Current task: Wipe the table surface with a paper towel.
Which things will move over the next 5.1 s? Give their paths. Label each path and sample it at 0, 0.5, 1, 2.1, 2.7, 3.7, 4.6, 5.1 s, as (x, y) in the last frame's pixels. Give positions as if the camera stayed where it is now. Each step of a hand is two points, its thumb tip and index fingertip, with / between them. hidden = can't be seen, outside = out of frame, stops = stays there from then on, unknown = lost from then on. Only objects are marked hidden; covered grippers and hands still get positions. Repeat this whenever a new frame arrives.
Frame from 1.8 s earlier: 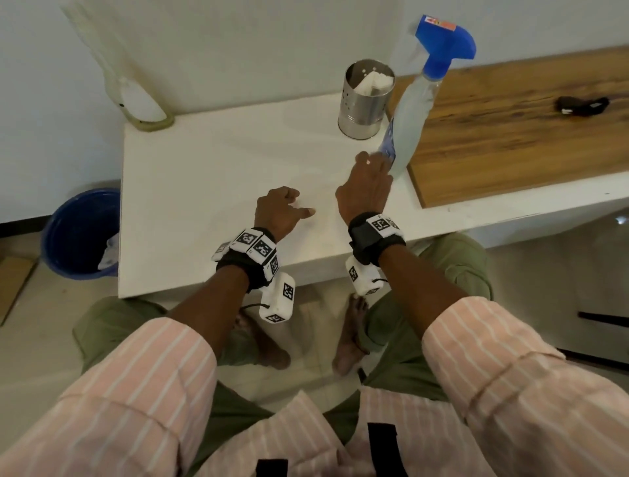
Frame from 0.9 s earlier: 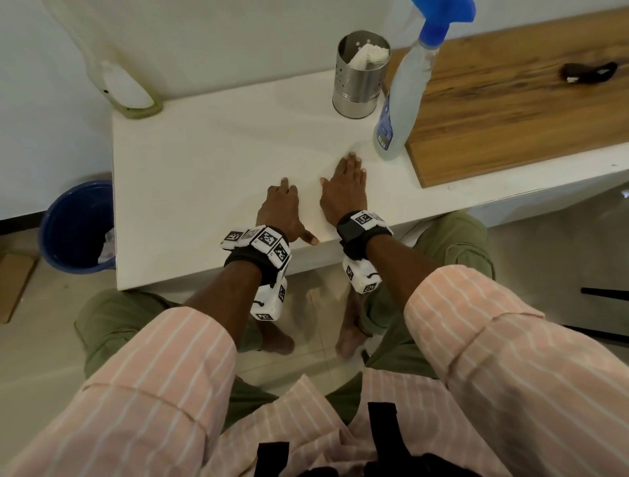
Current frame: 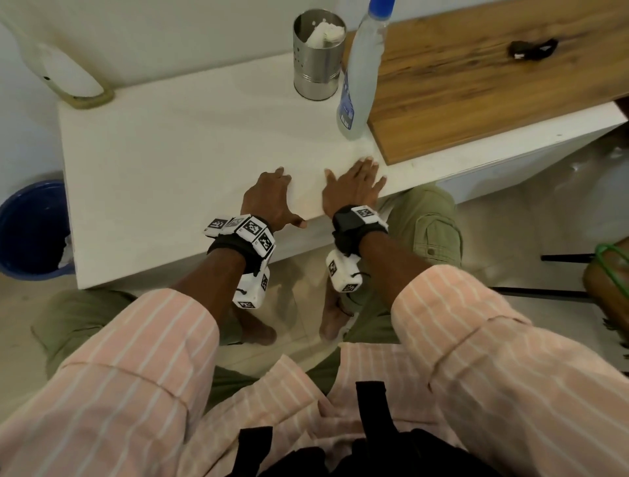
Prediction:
white paper towel: hidden hidden hidden hidden hidden hidden (251, 62) (269, 66)
left hand: (306, 225)/(286, 175) (263, 234)/(237, 185) (233, 248)/(209, 194) (97, 237)/(92, 239) (73, 243)/(68, 236) (71, 172)/(71, 171) (207, 149)/(185, 132) (225, 144)/(204, 129)
right hand: (331, 171)/(364, 159) (285, 194)/(311, 174) (269, 196)/(291, 171) (155, 230)/(194, 190) (109, 237)/(127, 193) (92, 159)/(104, 128) (221, 93)/(251, 75) (234, 95)/(269, 76)

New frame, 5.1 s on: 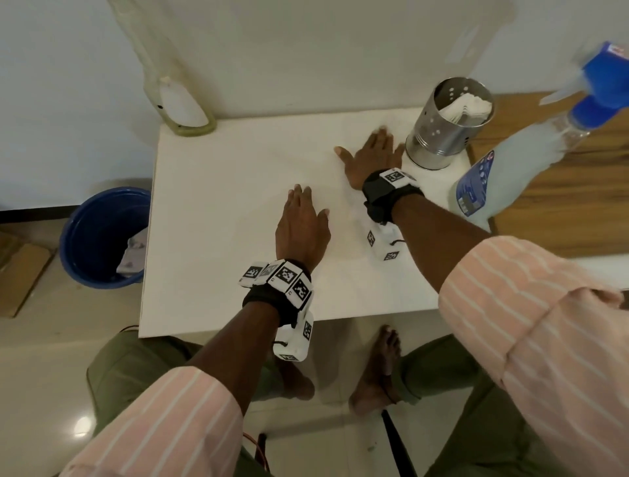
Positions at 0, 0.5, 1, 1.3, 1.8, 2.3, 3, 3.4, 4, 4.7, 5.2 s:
white paper towel: (384, 125) hidden hidden hidden hidden hidden (136, 220) hidden hidden hidden hidden
left hand: (322, 208)/(302, 185) (311, 220)/(298, 196) (306, 231)/(296, 204) (284, 231)/(278, 203) (237, 233)/(226, 221) (210, 238)/(202, 225) (150, 236)/(152, 238) (170, 246)/(155, 251) (214, 268)/(186, 270) (243, 279)/(209, 272) (300, 277)/(266, 264)
right hand: (339, 149)/(379, 132) (352, 190)/(390, 170) (358, 189)/(393, 171) (286, 247)/(291, 208) (232, 285)/(222, 247) (221, 254)/(225, 213) (160, 270)/(144, 238) (191, 263)/(219, 221) (258, 271)/(299, 240) (240, 360)/(229, 328) (354, 334)/(340, 321)

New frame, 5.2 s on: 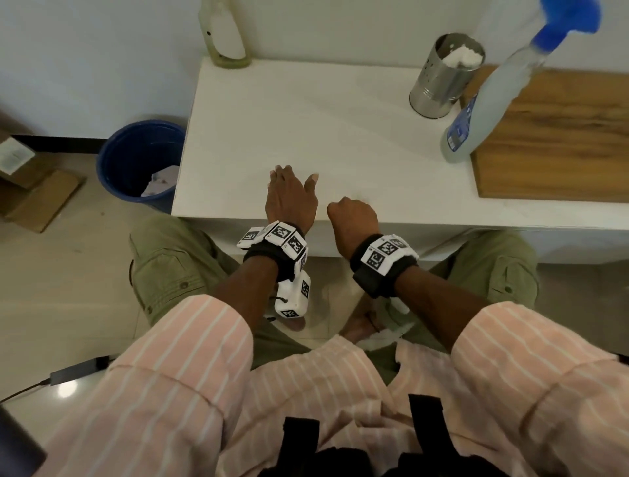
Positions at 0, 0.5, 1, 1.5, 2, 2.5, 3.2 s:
white paper towel: hidden (202, 150) (148, 127) hidden hidden hidden hidden
clear yellowish bottle with white label: (223, 31) (223, 31) (223, 31) (223, 31) (223, 31) (223, 31) (151, 90)
left hand: (312, 174)/(284, 168) (188, 147)/(176, 164) (183, 156)/(172, 167) (221, 143)/(190, 145) (241, 112)/(217, 106) (230, 106)/(211, 100) (208, 138)/(189, 118)
right hand: (351, 227)/(341, 219) (212, 153)/(203, 147) (152, 130)/(152, 124) (234, 105)/(228, 105) (213, 36)/(241, 27) outside (127, 70)/(137, 51)

